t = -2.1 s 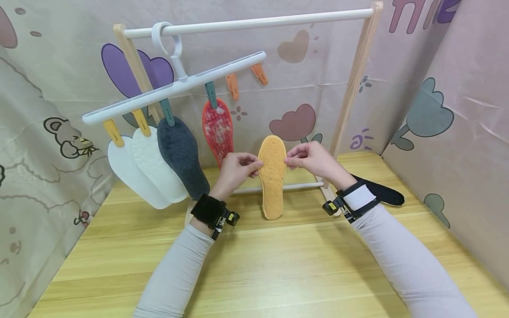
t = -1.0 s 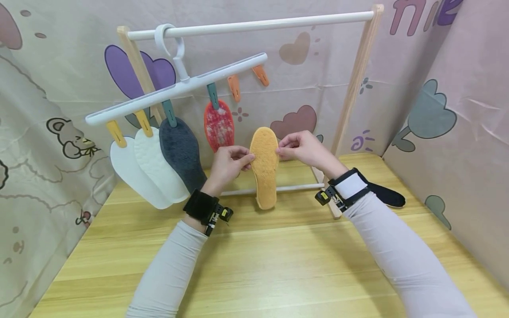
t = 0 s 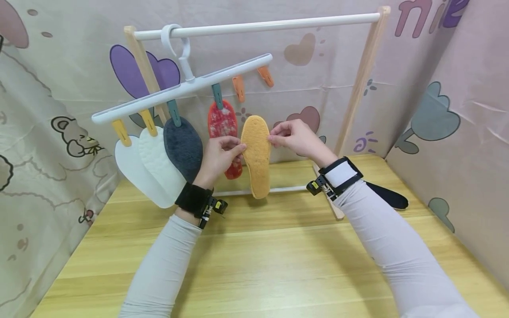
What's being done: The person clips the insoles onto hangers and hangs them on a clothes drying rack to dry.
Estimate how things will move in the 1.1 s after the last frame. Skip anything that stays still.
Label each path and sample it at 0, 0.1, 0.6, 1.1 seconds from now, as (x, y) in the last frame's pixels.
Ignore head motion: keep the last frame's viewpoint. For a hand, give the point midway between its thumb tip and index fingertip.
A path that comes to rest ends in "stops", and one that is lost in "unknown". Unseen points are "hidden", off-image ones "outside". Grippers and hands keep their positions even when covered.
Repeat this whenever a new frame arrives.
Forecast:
right hand: (273, 138) (271, 134) (259, 106) (243, 85)

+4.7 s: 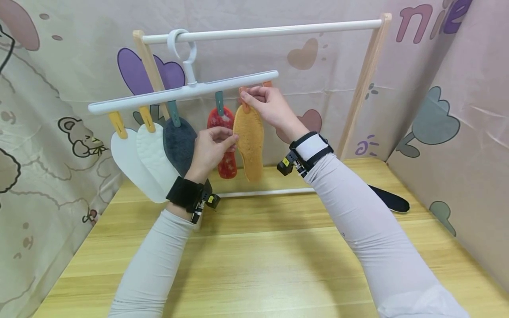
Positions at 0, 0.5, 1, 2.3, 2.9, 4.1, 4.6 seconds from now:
black insole: (382, 197) (382, 197) (382, 197) (382, 197) (382, 197) (382, 197) (374, 188)

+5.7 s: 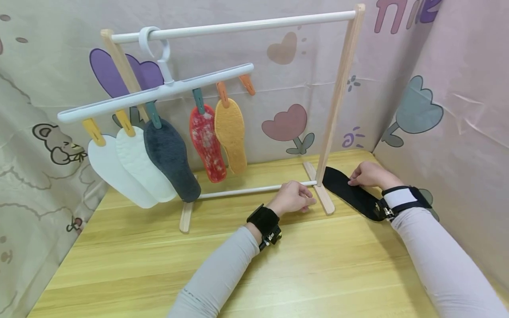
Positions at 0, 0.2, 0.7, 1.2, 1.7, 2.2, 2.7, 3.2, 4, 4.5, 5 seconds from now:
black insole: (355, 194) (352, 197) (348, 208) (354, 221) (363, 223) (363, 220) (335, 211) (305, 199) (287, 180) (279, 170) (270, 160)
left hand: (319, 203) (319, 204) (321, 205) (321, 208) (326, 212) (323, 211) (310, 201) (298, 192) (279, 175) (272, 165) (265, 157)
right hand: (358, 184) (357, 188) (358, 195) (358, 202) (363, 203) (356, 201) (338, 194) (322, 187) (302, 172) (294, 163) (286, 152)

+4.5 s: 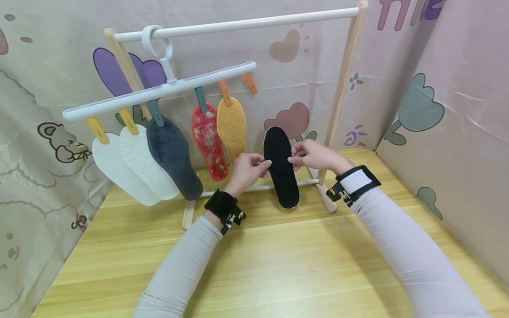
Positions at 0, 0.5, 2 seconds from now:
black insole: (281, 167) (274, 158) (266, 149)
left hand: (274, 164) (267, 155) (258, 146)
right hand: (296, 161) (288, 151) (249, 74)

